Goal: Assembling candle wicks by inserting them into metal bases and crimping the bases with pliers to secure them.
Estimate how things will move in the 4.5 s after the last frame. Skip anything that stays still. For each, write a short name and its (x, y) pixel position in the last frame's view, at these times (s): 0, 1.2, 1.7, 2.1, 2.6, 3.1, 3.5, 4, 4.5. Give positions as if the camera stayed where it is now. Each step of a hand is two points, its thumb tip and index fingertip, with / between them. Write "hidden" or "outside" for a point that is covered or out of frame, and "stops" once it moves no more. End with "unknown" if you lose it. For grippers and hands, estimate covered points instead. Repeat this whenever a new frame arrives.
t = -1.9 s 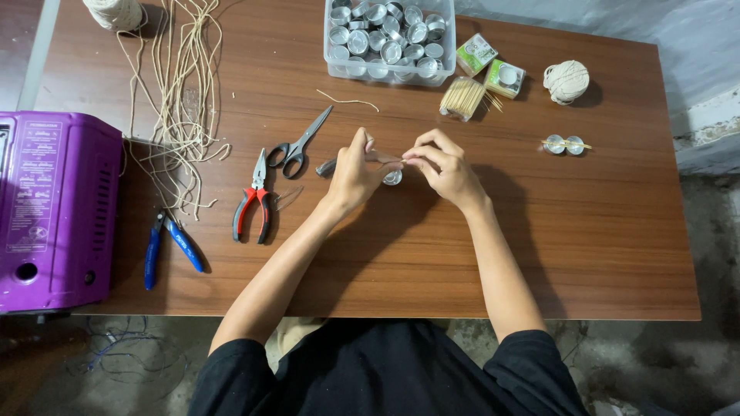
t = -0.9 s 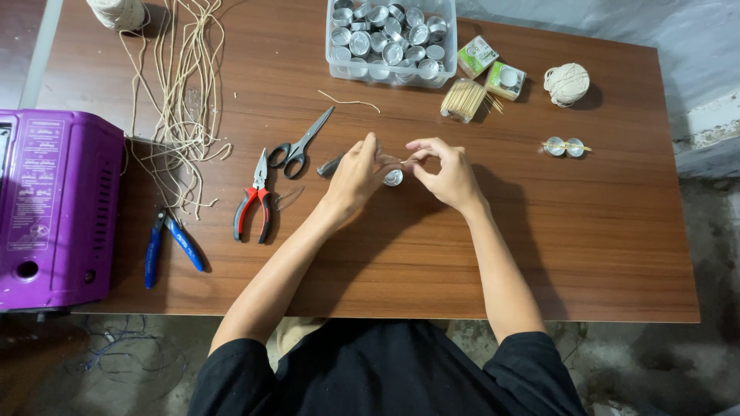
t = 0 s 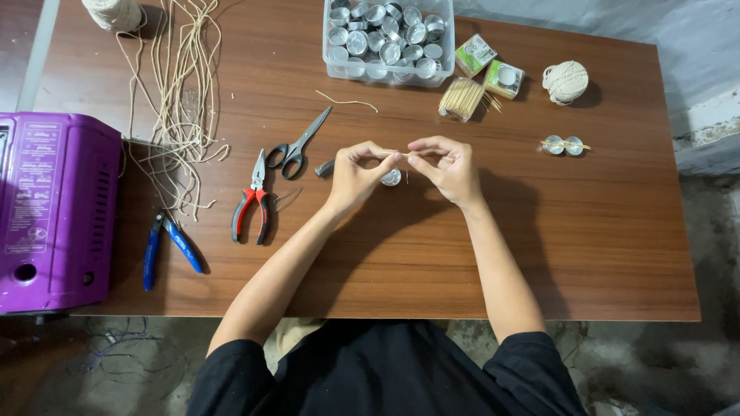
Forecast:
right hand: (408, 159)/(409, 145) (408, 159)/(410, 152) (407, 163)/(409, 159) (406, 164)/(408, 159) (407, 152)/(407, 151) (404, 155)/(406, 153) (404, 158)/(404, 156) (407, 162)/(404, 163) (401, 156)/(407, 155)

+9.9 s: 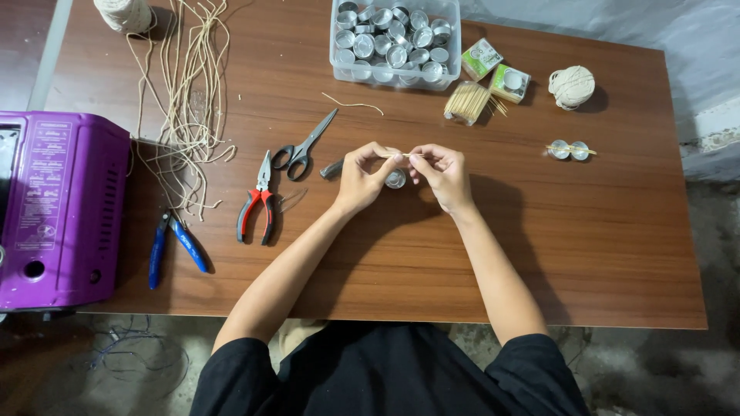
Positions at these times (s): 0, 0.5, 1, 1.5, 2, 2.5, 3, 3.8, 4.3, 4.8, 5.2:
red-handled needle-nose pliers: (261, 194) (261, 194) (260, 195) (260, 196) (350, 149) (398, 126) (441, 139) (452, 140) (425, 163) (405, 173) (404, 175)
pair of toothpicks bound with thin wire: (406, 155) (404, 155) (402, 150) (403, 146) (397, 152) (400, 145) (393, 156) (370, 129) (369, 131) (366, 129) (374, 131)
left hand: (402, 159)/(396, 161) (403, 159)/(397, 161) (326, 176)/(313, 155) (276, 222)/(238, 206) (351, 167)/(360, 152) (404, 140)/(409, 143) (398, 156)/(403, 158) (362, 130)/(369, 130) (363, 133)/(360, 132) (358, 133)/(358, 136) (370, 137)/(367, 140)
right hand: (411, 157)/(409, 157) (412, 154)/(411, 154) (411, 151)/(410, 149) (417, 147)/(412, 145) (410, 152)/(403, 154) (426, 145)/(416, 135) (435, 141)/(439, 135) (438, 147)/(455, 144) (413, 168)/(429, 163) (400, 180)/(415, 172) (402, 184)/(413, 178)

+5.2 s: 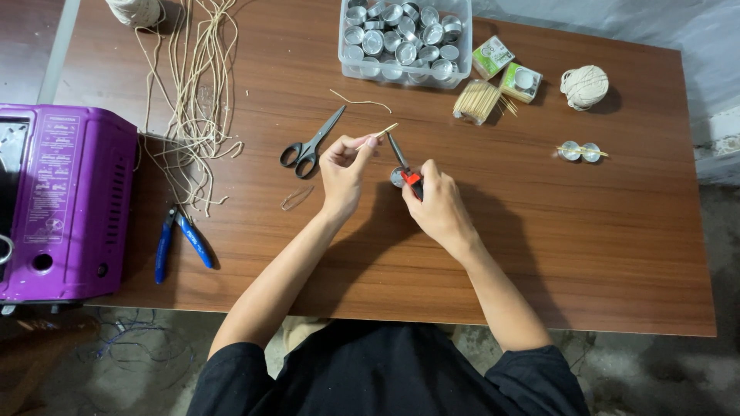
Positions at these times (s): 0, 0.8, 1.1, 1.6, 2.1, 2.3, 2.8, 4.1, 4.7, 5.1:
right hand: (408, 186)/(419, 180) (407, 181)/(422, 179) (400, 181)/(425, 175) (402, 181)/(412, 187) (404, 180)/(412, 168) (410, 180)/(415, 167) (408, 180)/(416, 185) (400, 180)/(405, 170) (405, 181)/(413, 187) (401, 183)/(411, 189)

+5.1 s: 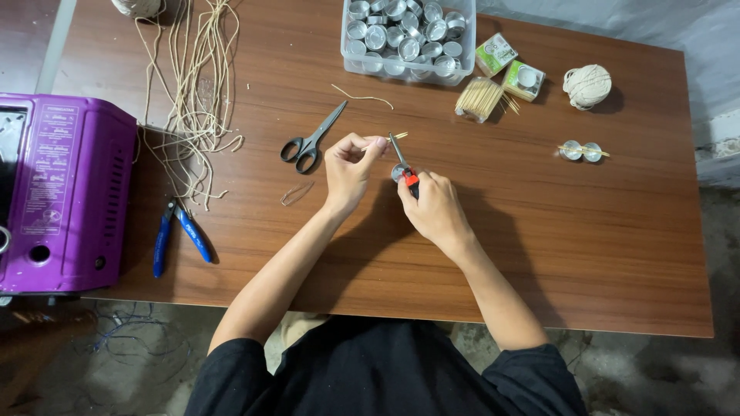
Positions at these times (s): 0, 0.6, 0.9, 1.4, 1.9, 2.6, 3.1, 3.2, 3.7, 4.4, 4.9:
red-handled needle-nose pliers: (409, 178) (410, 177) (409, 178) (408, 177) (408, 178) (411, 177) (412, 176) (411, 177) (410, 175) (410, 175) (427, 162)
pair of toothpicks bound with thin wire: (390, 139) (388, 139) (388, 140) (386, 135) (386, 136) (391, 139) (391, 136) (392, 137) (391, 137) (391, 137) (381, 126)
right hand: (402, 180)/(412, 186) (406, 179)/(414, 184) (403, 180)/(410, 178) (403, 179)/(409, 176) (403, 180)/(410, 181) (407, 179)/(416, 187) (408, 178)/(420, 189) (408, 179)/(416, 182) (407, 179)/(415, 183) (406, 180)/(413, 181) (416, 163)/(422, 166)

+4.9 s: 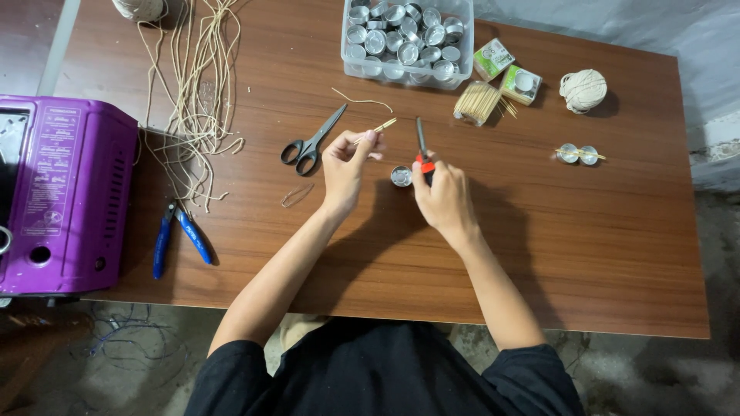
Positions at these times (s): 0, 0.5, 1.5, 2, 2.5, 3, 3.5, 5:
red-handled needle-nose pliers: (425, 164) (469, 138) (467, 138) (464, 140) (373, 169) (240, 190) (248, 190) (248, 190)
pair of toothpicks bound with thin wire: (380, 128) (380, 155) (384, 160) (382, 161) (380, 161) (378, 162) (391, 153) (406, 169)
left hand: (375, 133)/(376, 139) (381, 158)/(375, 154) (379, 167)/(376, 159) (397, 161)/(388, 151) (372, 213)/(361, 167) (256, 223)/(220, 190) (264, 214)/(221, 185) (404, 168)/(402, 164)
right hand: (416, 166)/(421, 168) (461, 138)/(449, 135) (462, 136)/(442, 139) (464, 136)/(445, 140) (386, 188)/(388, 164) (394, 159)/(392, 152) (402, 161)/(400, 153) (411, 172)/(408, 171)

